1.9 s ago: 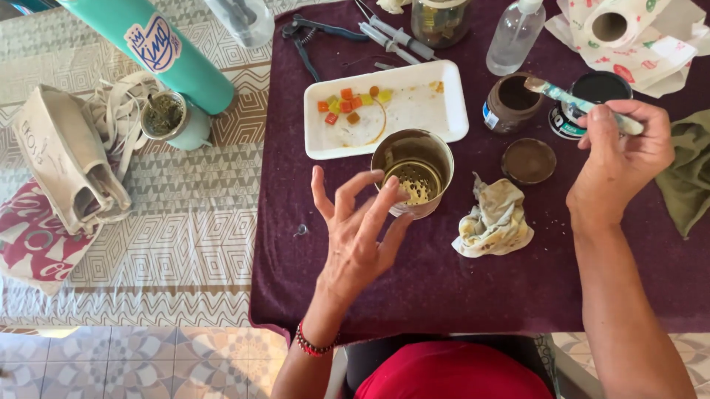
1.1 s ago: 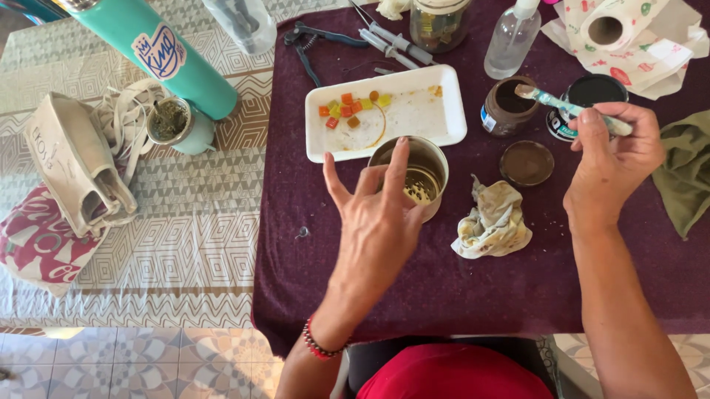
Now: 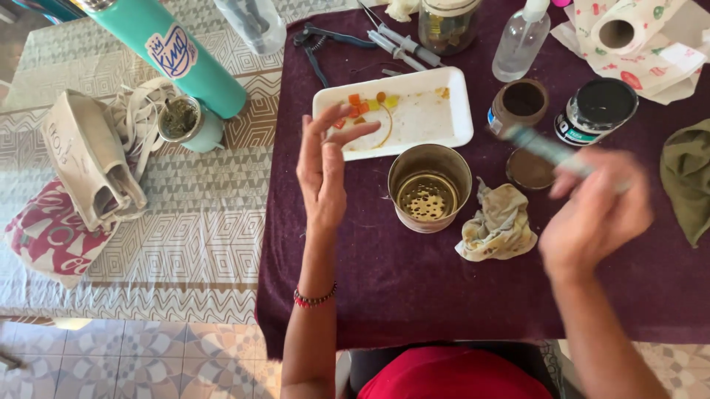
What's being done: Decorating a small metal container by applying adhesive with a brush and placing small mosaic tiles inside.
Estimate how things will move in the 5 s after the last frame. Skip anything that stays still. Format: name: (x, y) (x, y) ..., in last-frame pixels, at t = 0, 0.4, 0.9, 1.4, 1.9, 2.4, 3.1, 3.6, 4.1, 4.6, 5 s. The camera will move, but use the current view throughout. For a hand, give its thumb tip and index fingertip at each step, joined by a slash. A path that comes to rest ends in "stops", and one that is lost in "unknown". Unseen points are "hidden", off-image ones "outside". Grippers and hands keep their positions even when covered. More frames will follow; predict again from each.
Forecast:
teal-handled paintbrush: (560, 156) (460, 189) (452, 192) (459, 179) (449, 187) (438, 198) (449, 185) (443, 195) (453, 177) (446, 185) (442, 189)
left hand: (331, 143)/(341, 112) (347, 181)/(362, 109) (366, 187)/(370, 111) (368, 188)/(367, 109) (367, 183)/(368, 111) (365, 182)/(369, 111) (362, 179)/(369, 110) (360, 175)/(367, 109) (361, 178)/(365, 110) (368, 185)/(347, 106) (375, 201)/(314, 122)
right hand: (604, 171)/(584, 168) (469, 203)/(458, 189) (457, 200)/(444, 188) (463, 188)/(453, 175) (452, 194)/(445, 180) (442, 199)/(427, 192) (454, 201)/(446, 185) (456, 200)/(439, 193) (457, 186)/(449, 172) (451, 201)/(444, 185) (451, 208)/(443, 193)

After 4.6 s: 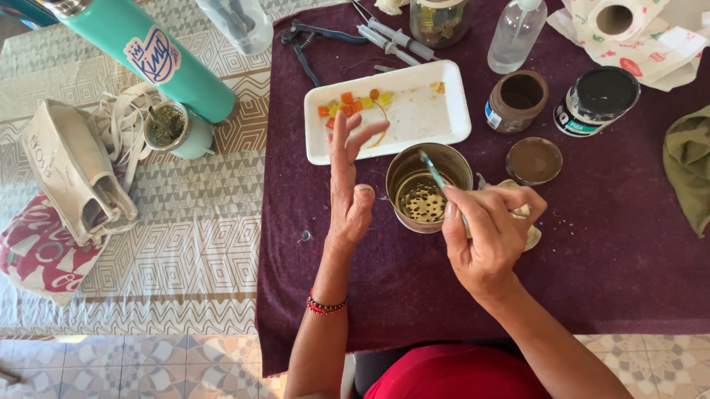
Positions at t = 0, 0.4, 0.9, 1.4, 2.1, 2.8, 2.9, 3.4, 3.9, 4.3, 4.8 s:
teal-handled paintbrush: (446, 188) (442, 193) (430, 201) (430, 197) (437, 201) (460, 177) (459, 181) (451, 184) (449, 181) (457, 178) (449, 175)
left hand: (364, 193)/(339, 109) (373, 208)/(304, 127) (379, 213)/(314, 125) (379, 215)/(317, 122) (378, 215)/(318, 120) (379, 215)/(317, 121) (379, 213)/(317, 119) (386, 224)/(316, 126) (393, 224)/(311, 128) (386, 221)/(303, 127) (385, 218)/(303, 128)
right hand: (452, 204)/(444, 188) (451, 212)/(443, 196) (440, 222)/(431, 205) (436, 216)/(426, 198) (451, 211)/(433, 203) (474, 187)/(462, 173) (472, 191)/(460, 177) (463, 191)/(453, 179) (461, 188)/(450, 181) (464, 188)/(460, 175) (452, 187)/(449, 176)

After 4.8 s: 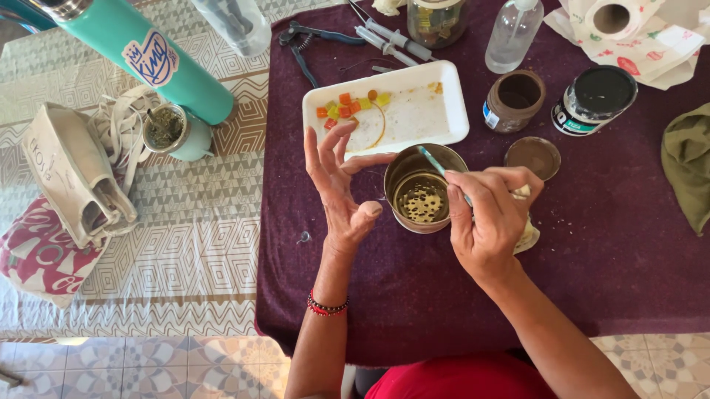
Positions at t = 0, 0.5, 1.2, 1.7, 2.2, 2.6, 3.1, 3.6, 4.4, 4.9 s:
teal-handled paintbrush: (447, 176) (448, 180) (435, 194) (443, 193) (436, 196) (444, 174) (434, 178) (428, 183) (448, 187) (456, 177)
left hand: (383, 220)/(301, 130) (380, 219)/(302, 129) (396, 224)/(318, 125) (387, 205)/(310, 108) (394, 207)/(298, 113) (396, 206)/(300, 115) (398, 206)/(307, 119) stops
right hand: (450, 188)/(447, 177) (450, 194)/(447, 180) (446, 211)/(438, 191) (459, 205)/(447, 196) (453, 201)/(439, 194) (454, 181)/(447, 169) (441, 189)/(432, 178) (435, 194)/(428, 184) (448, 199)/(452, 189) (454, 194)/(456, 182)

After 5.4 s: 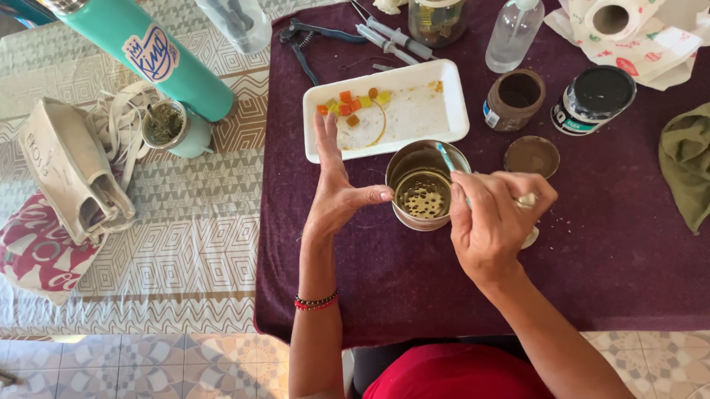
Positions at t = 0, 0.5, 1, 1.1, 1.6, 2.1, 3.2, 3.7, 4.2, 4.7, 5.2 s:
teal-handled paintbrush: (454, 173) (456, 173) (440, 180) (451, 174) (485, 179) (516, 165) (531, 151) (582, 154) (391, 217) (399, 202) (397, 200)
small metal tin can: (428, 185) (428, 184) (427, 184) (428, 185) (430, 185) (430, 185) (429, 186) (391, 200) stops
left hand: (398, 201)/(311, 115) (398, 200)/(311, 114) (400, 200)/(313, 114) (400, 201)/(314, 113) (389, 197)/(330, 108) (401, 205)/(388, 171) (456, 219)/(442, 182) (449, 196)/(415, 159) (331, 164)/(316, 138) (290, 176)/(315, 128) (293, 195)/(319, 131)
right hand: (450, 186)/(455, 173) (454, 188)/(458, 176) (440, 196)/(441, 186) (449, 191)/(449, 179) (515, 189)/(501, 185) (568, 181)/(543, 171) (555, 172)/(550, 161) (612, 171)/(598, 169) (413, 231)/(395, 215) (414, 208)/(404, 201) (410, 204)/(401, 197)

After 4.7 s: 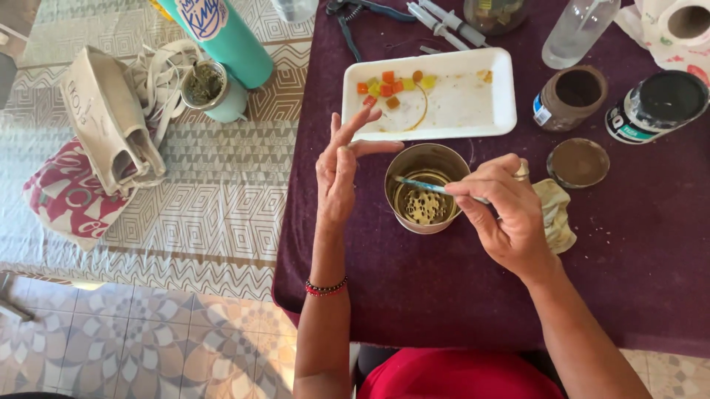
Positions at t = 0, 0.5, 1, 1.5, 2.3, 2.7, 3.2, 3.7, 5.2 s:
teal-handled paintbrush: (443, 190) (441, 187) (440, 178) (435, 190) (435, 189) (437, 181) (442, 178) (443, 179) (426, 190)
left hand: (337, 149)/(367, 103) (340, 168)/(371, 106) (344, 166)/(338, 93) (347, 164)/(341, 93) (344, 161)/(344, 92) (346, 164)/(343, 92) (349, 167)/(340, 94) (355, 174)/(344, 94) (362, 181)/(355, 97)
right hand: (458, 197)/(447, 189) (454, 193)/(446, 185) (448, 192)/(441, 180) (442, 210)/(434, 197) (455, 191)/(438, 188) (450, 188)/(439, 180) (448, 189)/(442, 179) (445, 198)/(443, 183) (430, 194)/(420, 184)

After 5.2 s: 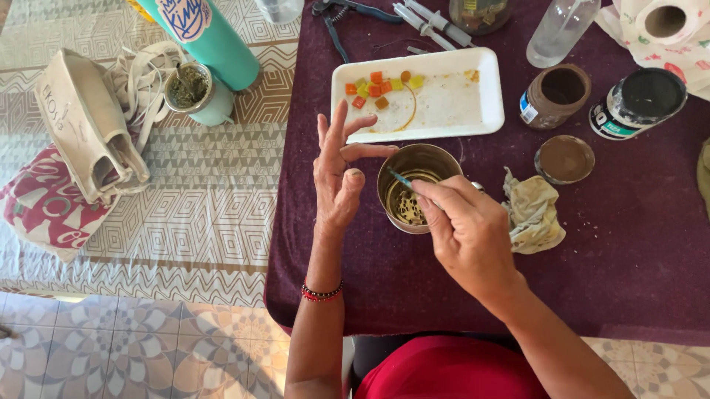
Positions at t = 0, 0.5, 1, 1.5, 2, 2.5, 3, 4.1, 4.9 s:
teal-handled paintbrush: (417, 191) (432, 206) (419, 181) (423, 177) (424, 180) (415, 196) (444, 173) (447, 176) (429, 187)
left hand: (353, 183)/(343, 99) (354, 184)/(343, 99) (355, 185)/(346, 98) (353, 185)/(343, 99) (351, 185)/(345, 100) (349, 184)/(345, 99) (348, 184)/(348, 101) (344, 179)/(344, 100) (366, 191)/(354, 106)
right hand: (422, 194)/(411, 185) (436, 197)/(423, 208) (414, 188)/(408, 181) (426, 186)/(418, 180) (426, 183)/(419, 181) (421, 198)/(409, 198) (450, 183)/(445, 174) (453, 189)/(449, 174) (436, 204)/(432, 188)

